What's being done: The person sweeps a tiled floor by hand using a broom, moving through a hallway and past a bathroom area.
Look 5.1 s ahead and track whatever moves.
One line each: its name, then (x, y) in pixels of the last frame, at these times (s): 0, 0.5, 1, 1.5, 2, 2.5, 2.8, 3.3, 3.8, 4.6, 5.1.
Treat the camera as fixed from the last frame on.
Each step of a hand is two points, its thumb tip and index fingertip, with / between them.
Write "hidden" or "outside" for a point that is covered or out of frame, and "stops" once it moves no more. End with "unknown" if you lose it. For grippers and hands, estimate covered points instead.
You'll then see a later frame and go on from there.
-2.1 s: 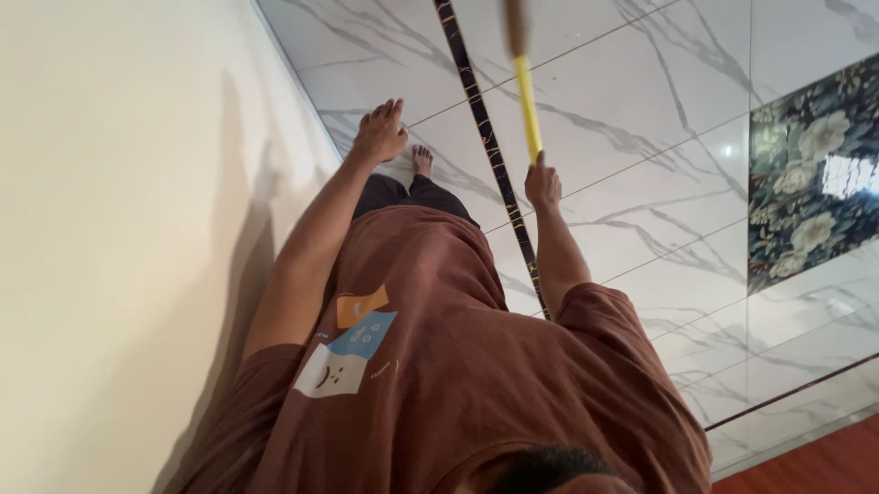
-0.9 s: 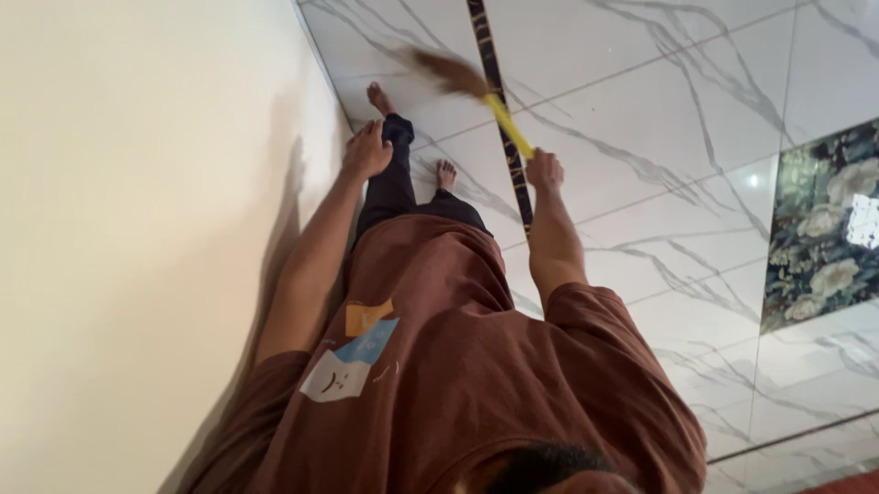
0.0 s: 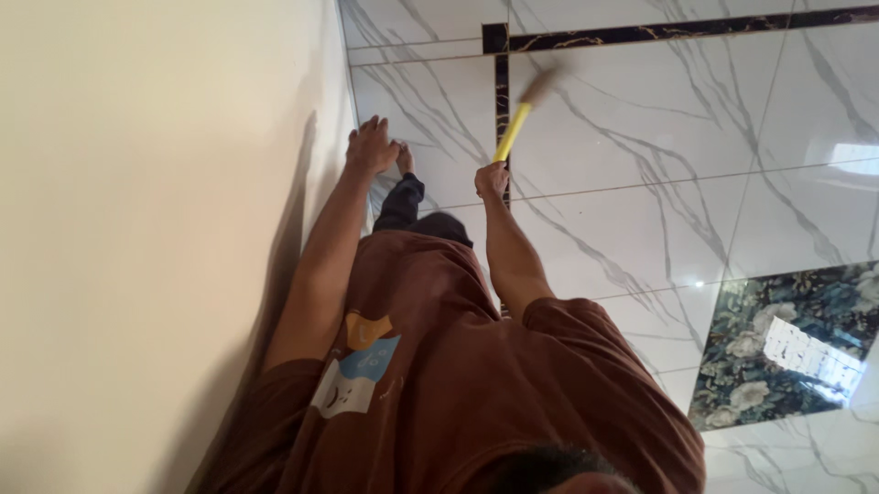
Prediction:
grass broom with yellow handle: (523, 111) (397, 113) (501, 46) (546, 64) outside outside outside outside outside outside outside
left hand: (393, 143)/(382, 120) (415, 144)/(411, 121) (395, 105)/(388, 79) (374, 77)/(367, 49) (384, 70)/(377, 38) (368, 22)/outside outside outside outside outside outside
right hand: (486, 163)/(500, 152) (456, 170)/(453, 153) (478, 135)/(494, 123) (528, 131)/(528, 135) (454, 106)/(460, 74) (534, 65)/(550, 62) (440, 92)/(457, 42) (531, 49)/(546, 47) (444, 23)/outside outside outside

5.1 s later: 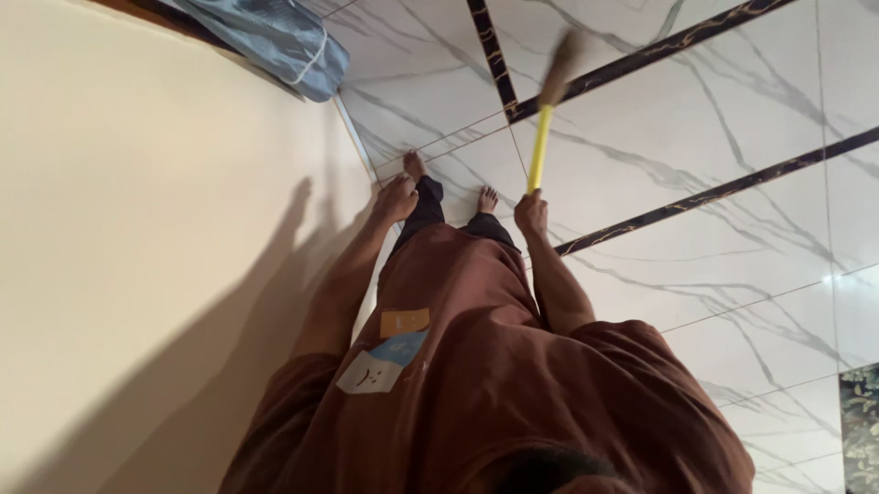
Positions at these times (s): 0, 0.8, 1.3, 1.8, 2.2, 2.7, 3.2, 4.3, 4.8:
grass broom with yellow handle: (547, 110) (505, 64) (367, 91) outside outside outside outside outside outside
left hand: (415, 191)/(410, 183) (355, 140)/(349, 127) (356, 101)/(349, 80) (352, 25)/(348, 13) outside outside outside outside outside
right hand: (524, 190)/(532, 187) (493, 152)/(502, 153) (433, 116)/(434, 111) (464, 39)/(482, 36) (474, 13)/(478, 23) outside outside outside (532, 2)/(531, 7)

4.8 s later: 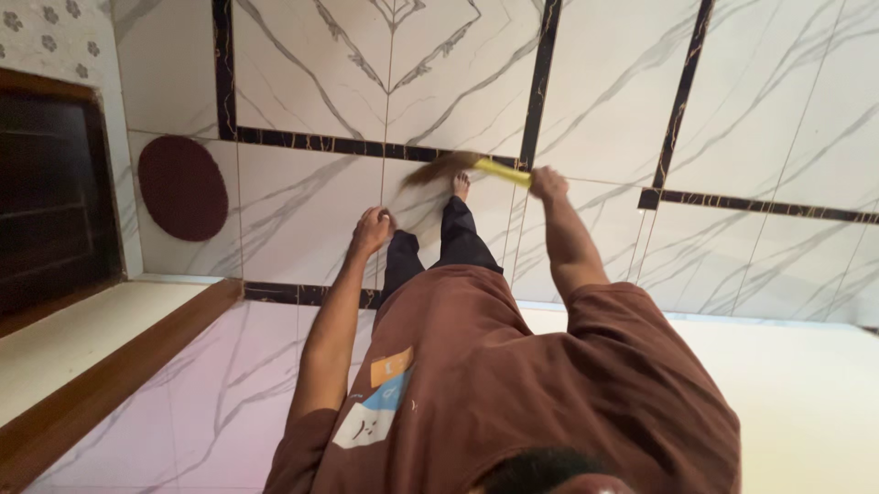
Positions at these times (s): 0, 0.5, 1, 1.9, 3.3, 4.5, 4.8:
grass broom with yellow handle: (481, 165) (475, 105) (583, 37) (582, 42) (542, 44) (329, 118) (343, 188)
left hand: (387, 212)/(384, 204) (427, 185)/(418, 176) (434, 178)/(424, 170) (437, 173)/(427, 168) (413, 191)/(402, 184) (317, 240)/(310, 233) (305, 230)/(299, 222)
right hand: (532, 179)/(530, 177) (530, 179)/(535, 161) (582, 119)/(596, 108) (603, 141)/(615, 127) (548, 126)/(560, 110) (404, 192)/(385, 179) (409, 182)/(406, 177)

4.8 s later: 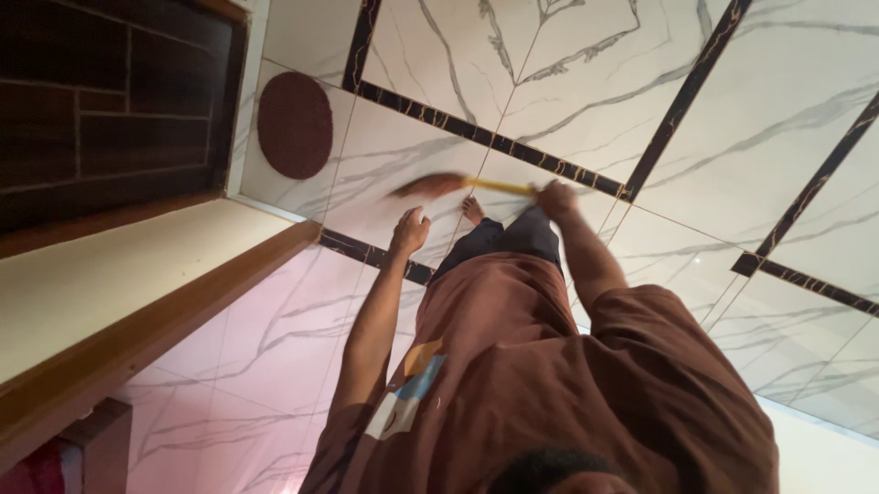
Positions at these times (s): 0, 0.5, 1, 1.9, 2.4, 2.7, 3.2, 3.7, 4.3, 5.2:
grass broom with yellow handle: (471, 182) (536, 28) (475, 68) outside outside outside outside outside outside outside
left hand: (428, 214)/(421, 203) (424, 193)/(418, 183) (421, 115)/(413, 107) (385, 23)/(381, 20) outside outside outside outside outside outside
right hand: (539, 197)/(536, 190) (550, 136)/(559, 133) (533, 100)/(535, 96) (510, 14)/(512, 12) outside outside outside outside outside outside

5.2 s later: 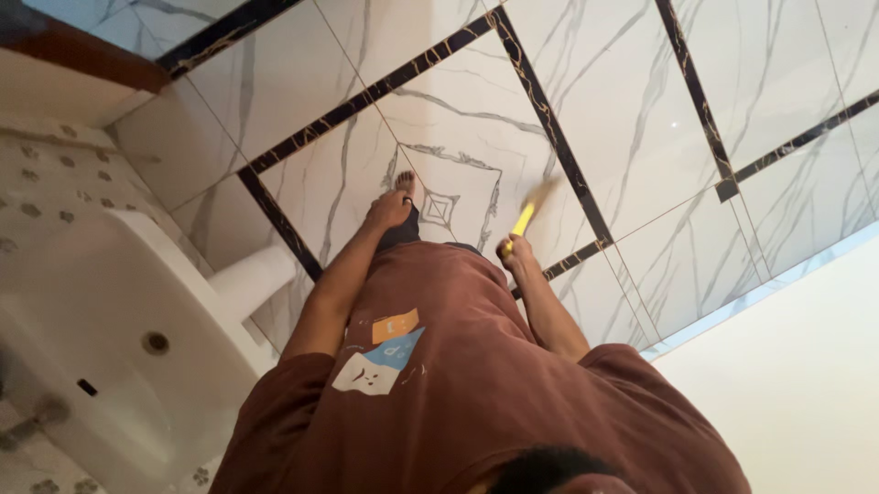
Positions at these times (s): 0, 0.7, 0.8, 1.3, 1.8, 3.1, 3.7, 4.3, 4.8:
grass broom with yellow handle: (529, 211) (547, 54) (541, 71) (498, 42) (549, 143) outside (577, 57) (528, 102) outside
left hand: (410, 199)/(405, 192) (409, 133)/(405, 130) (415, 124)/(412, 118) (398, 119)/(394, 116) (441, 110)/(435, 108) (496, 105)/(487, 104) (503, 110)/(494, 111) (499, 117)/(488, 117) (477, 123)/(468, 121)
right hand: (499, 229)/(501, 228) (500, 152)/(508, 143) (490, 149)/(491, 145) (503, 106)/(497, 106) (527, 133)/(526, 135) (607, 89)/(615, 79) (585, 80)/(584, 85) (604, 109)/(589, 107) (594, 42)/(594, 21)

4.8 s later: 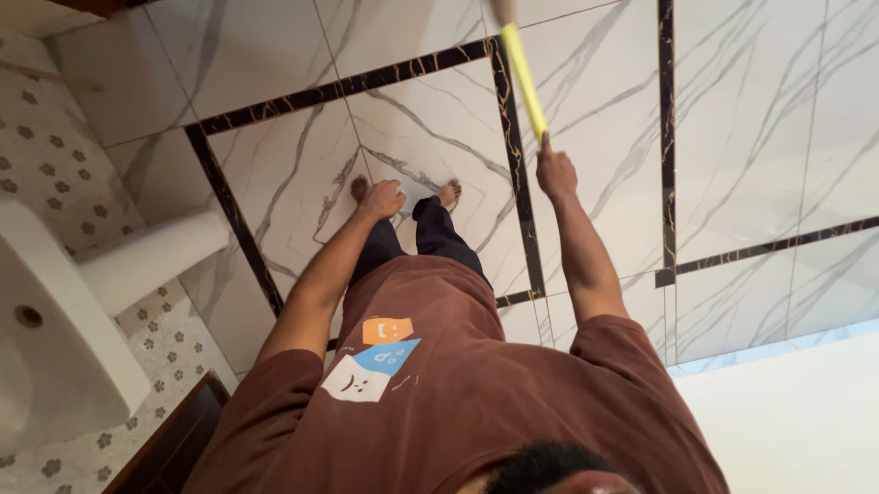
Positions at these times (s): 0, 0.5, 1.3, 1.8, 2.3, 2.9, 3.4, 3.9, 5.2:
grass broom with yellow handle: (515, 48) (534, 64) (513, 22) (491, 140) (443, 94) (370, 68) (281, 62) (178, 10) outside
left hand: (402, 192)/(398, 183) (408, 181)/(403, 169) (415, 176)/(411, 166) (417, 171)/(413, 170) (394, 170)/(389, 164) (295, 185)/(293, 182) (211, 126)/(212, 126) outside outside
right hand: (536, 151)/(543, 129) (562, 103)/(568, 118) (533, 90)/(539, 81) (559, 144)/(551, 136) (494, 184)/(498, 157) (394, 139)/(405, 137) (326, 99)/(340, 92) (259, 55)/(258, 52) outside

